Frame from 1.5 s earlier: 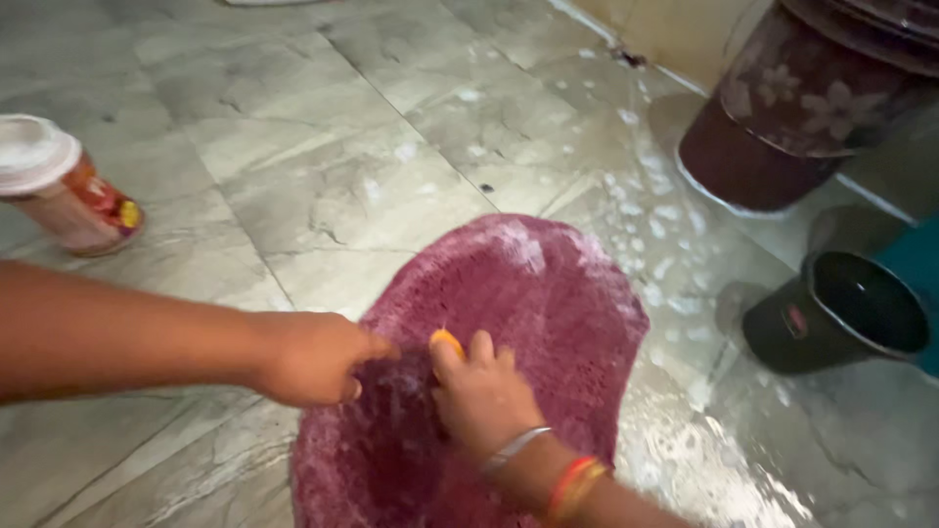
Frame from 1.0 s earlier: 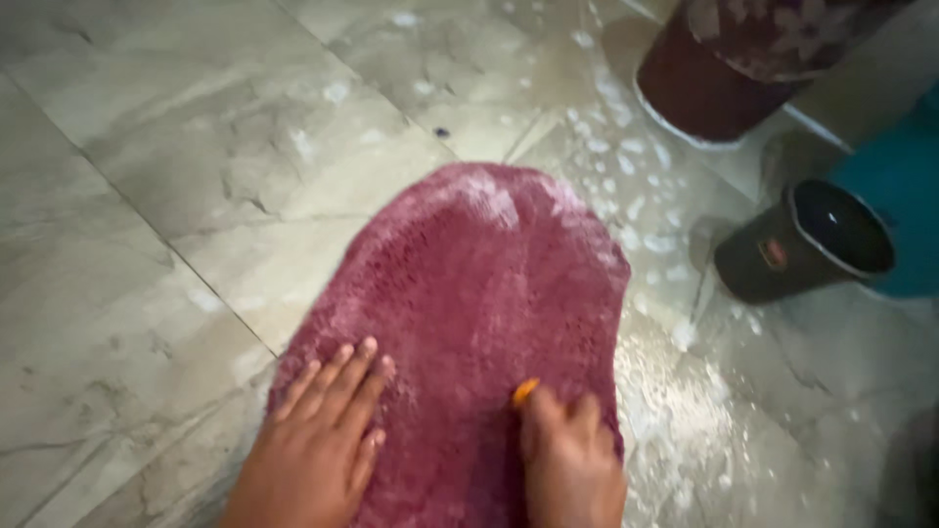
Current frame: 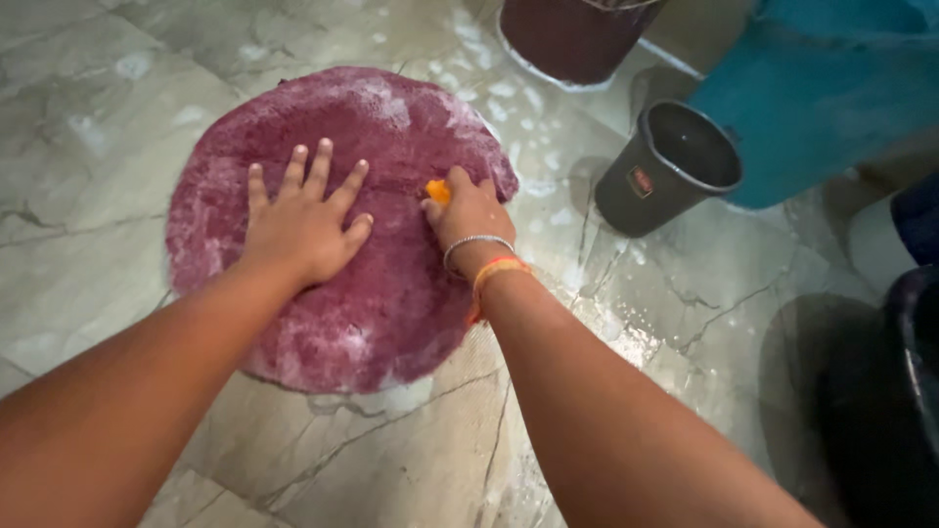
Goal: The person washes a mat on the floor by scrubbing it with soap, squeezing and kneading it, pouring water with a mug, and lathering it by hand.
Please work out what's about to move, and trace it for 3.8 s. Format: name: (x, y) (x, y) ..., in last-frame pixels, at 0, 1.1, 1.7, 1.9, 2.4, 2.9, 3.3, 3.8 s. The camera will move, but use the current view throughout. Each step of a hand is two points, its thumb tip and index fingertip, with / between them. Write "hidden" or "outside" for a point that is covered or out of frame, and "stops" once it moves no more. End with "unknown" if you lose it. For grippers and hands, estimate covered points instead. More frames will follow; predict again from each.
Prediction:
orange scrubbing cloth: (439, 192) (366, 361) (279, 289) (358, 231) (310, 168) (334, 156) hidden hidden
left hand: (367, 226)/(361, 168) (327, 359)/(330, 290) (253, 296)/(226, 241) (292, 297)/(253, 235) (282, 269)/(275, 238) (291, 220)/(271, 163) (309, 222)/(281, 152) (306, 221)/(281, 150)
right hand: (427, 203)/(449, 185) (391, 387)/(391, 351) (275, 309)/(272, 296) (369, 243)/(356, 231) (316, 176)/(310, 171) (332, 153)/(333, 154) (294, 127)/(294, 130) (329, 110)/(330, 112)

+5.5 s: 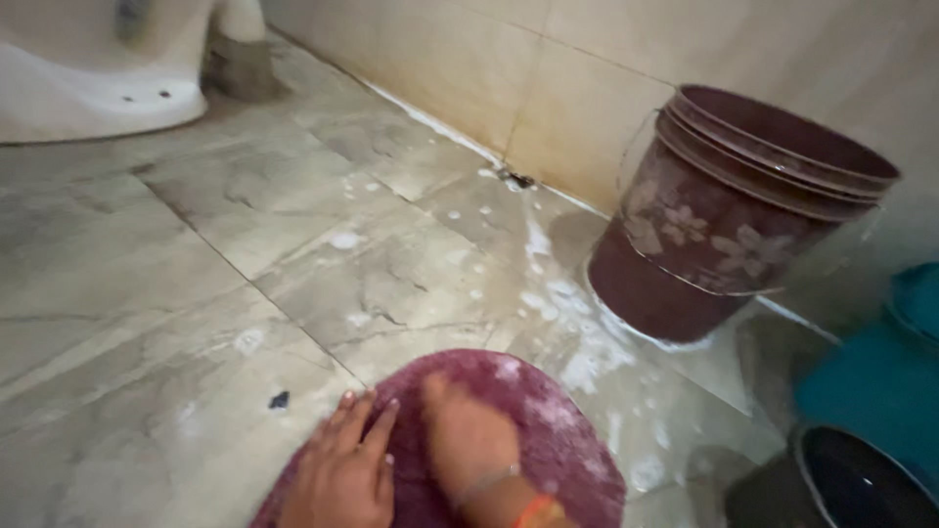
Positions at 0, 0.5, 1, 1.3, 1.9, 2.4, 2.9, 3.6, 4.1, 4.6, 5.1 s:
orange scrubbing cloth: (433, 386) (505, 456) (554, 483) outside outside outside outside outside outside outside (580, 444)
dark grey plastic mug: (829, 484) (829, 484) (829, 484) (829, 484) (829, 484) (826, 486) outside outside outside (787, 495) (740, 445)
left hand: (386, 457)/(389, 395) (421, 461)/(418, 384) (427, 446)/(424, 376) (474, 430)/(471, 403) (580, 373)/(586, 385) (493, 337)/(489, 363) (78, 437)/(113, 458) (310, 371)/(334, 391) outside outside/(439, 476) outside/(427, 510)
right hand: (442, 406)/(440, 402) (500, 472)/(501, 456) (518, 509)/(532, 431) (760, 398)/(755, 402) (737, 349)/(695, 367) (792, 489)/(816, 489) outside outside outside outside (522, 475)/(533, 412)

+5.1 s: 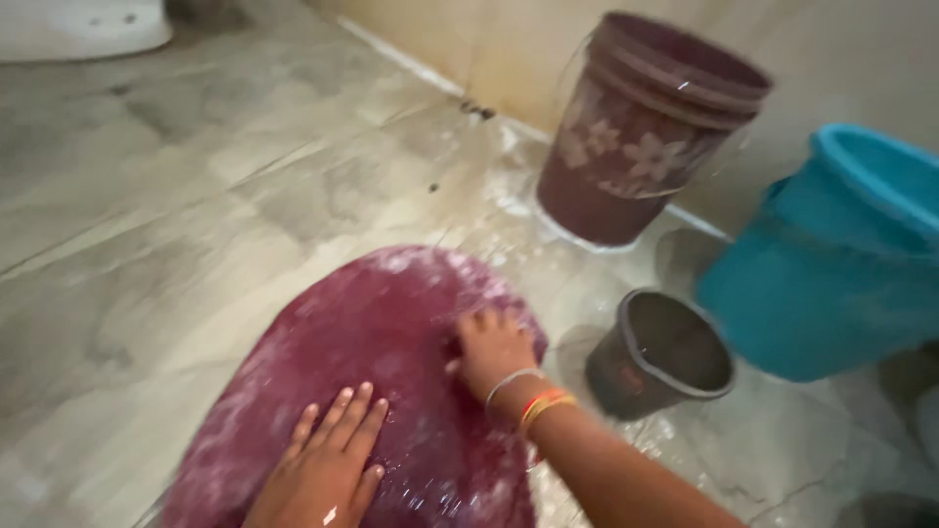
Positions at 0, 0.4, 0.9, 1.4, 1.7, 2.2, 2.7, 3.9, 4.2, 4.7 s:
maroon oval mat: (374, 411) (374, 411) (374, 411) (374, 411) (374, 411) (374, 411) (374, 411) (366, 422) (357, 409) (323, 411)
orange scrubbing cloth: (491, 326) (395, 395) (331, 421) (389, 333) (416, 291) (387, 286) (597, 420) (597, 433) stops
left hand: (373, 471)/(374, 398) (338, 511)/(338, 473) outside/(327, 491) (291, 373)/(283, 354) (321, 391)/(288, 345) (334, 403)/(299, 345) (386, 427)/(361, 353) (368, 364)/(387, 377) (344, 414)/(339, 410) (322, 375)/(331, 369)
right hand: (455, 367)/(466, 318) (365, 454)/(379, 393) (362, 440)/(349, 400) (327, 450)/(311, 430) (420, 301)/(430, 280) (403, 294)/(409, 281) (504, 424)/(545, 353) (395, 370)/(400, 380) (347, 436)/(358, 400) (319, 384)/(382, 347)

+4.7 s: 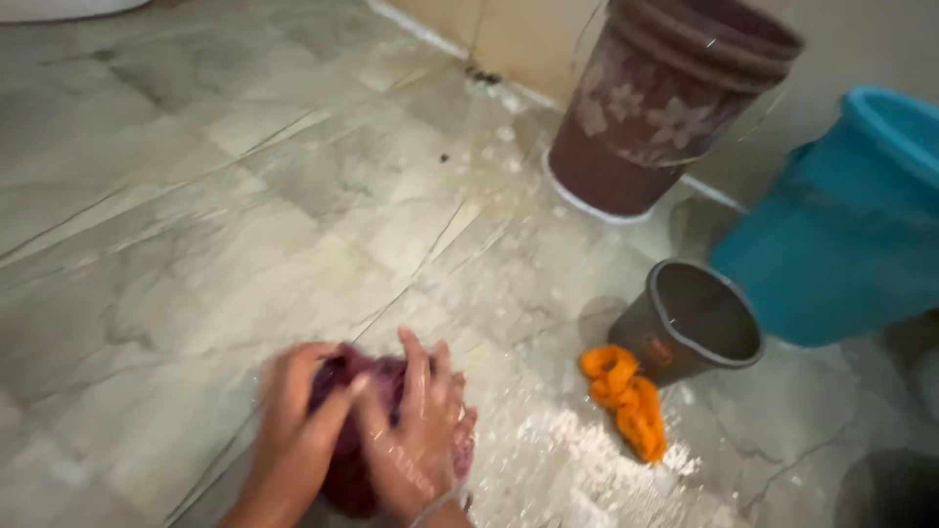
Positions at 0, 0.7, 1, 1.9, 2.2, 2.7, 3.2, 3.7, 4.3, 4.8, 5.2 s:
maroon oval mat: (367, 418) (357, 440) (322, 438) (313, 434) (316, 392) (342, 454) (399, 368) (480, 190) (387, 267) (406, 334) (406, 334)
left hand: (344, 367)/(351, 360) (356, 373)/(367, 380) (325, 359)/(340, 364) (311, 351)/(339, 360) (306, 351)/(292, 338) (325, 358)/(341, 374) (412, 123)/(353, 162) outside (274, 360)/(303, 347) (266, 439)/(271, 401) (324, 416)/(306, 370)
right hand: (350, 383)/(413, 341) (381, 388)/(374, 378) (342, 356)/(355, 341) (315, 353)/(308, 356) (331, 375)/(338, 362) (368, 356)/(354, 379) (461, 134)/(431, 158) outside (467, 370)/(442, 349) (617, 299)/(618, 295) (622, 301)/(623, 313)

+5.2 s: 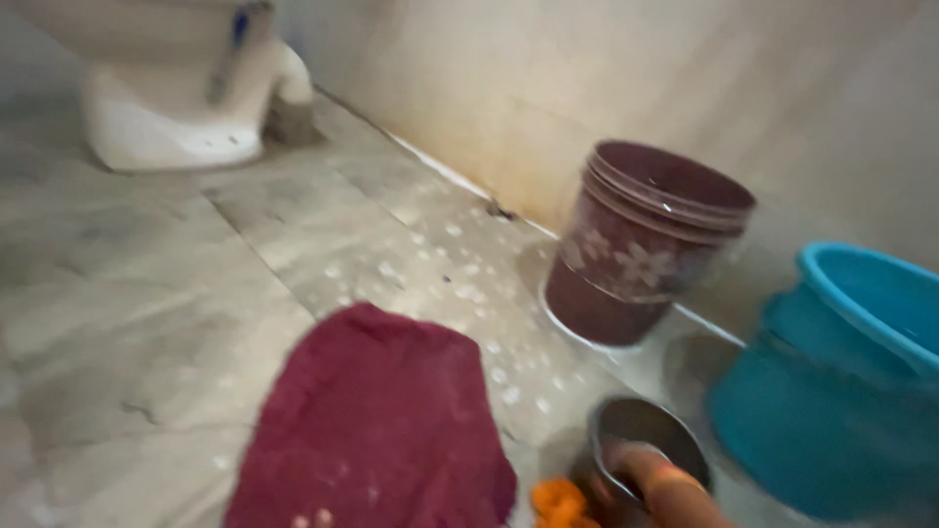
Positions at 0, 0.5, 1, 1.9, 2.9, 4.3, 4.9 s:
dark grey plastic mug: (641, 458) (641, 458) (647, 481) (600, 499) (693, 423) (918, 319) outside
left hand: (352, 526)/(348, 484) (415, 509)/(407, 448) (420, 507)/(413, 445) (446, 462)/(440, 435) (493, 381)/(499, 399) (827, 364)/(841, 322) (789, 359)/(800, 325)
right hand: (631, 450)/(633, 462) (515, 409)/(484, 401) (696, 515)/(687, 507) (649, 527)/(624, 522) (682, 444)/(658, 435) (836, 355)/(827, 357) outside

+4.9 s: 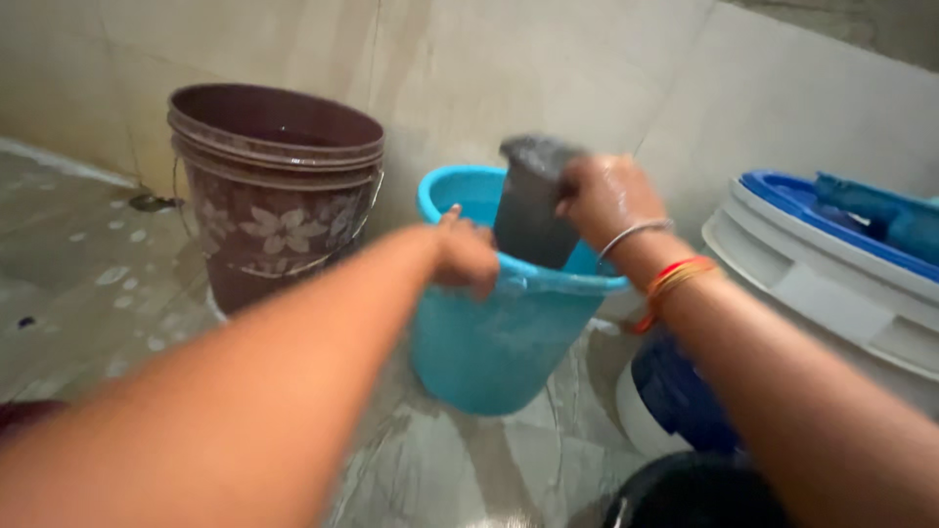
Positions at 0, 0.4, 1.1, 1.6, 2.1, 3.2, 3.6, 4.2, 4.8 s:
dark grey plastic mug: (538, 202) (478, 196) (383, 451) (429, 461) (429, 461) hidden hidden hidden hidden
blue soap tray with soap and green scrubber: (883, 213) (883, 213) (883, 213) (883, 213) outside hidden hidden hidden hidden
left hand: (456, 284)/(469, 247) (395, 47)/(376, 156) (356, 462)/(366, 427) (450, 331)/(455, 305) (694, 208)/(697, 209) outside unknown
right hand: (565, 204)/(564, 189) (564, 178)/(549, 162) (404, 506)/(403, 499) (579, 305)/(562, 289) (787, 244)/(840, 211) outside outside outside outside

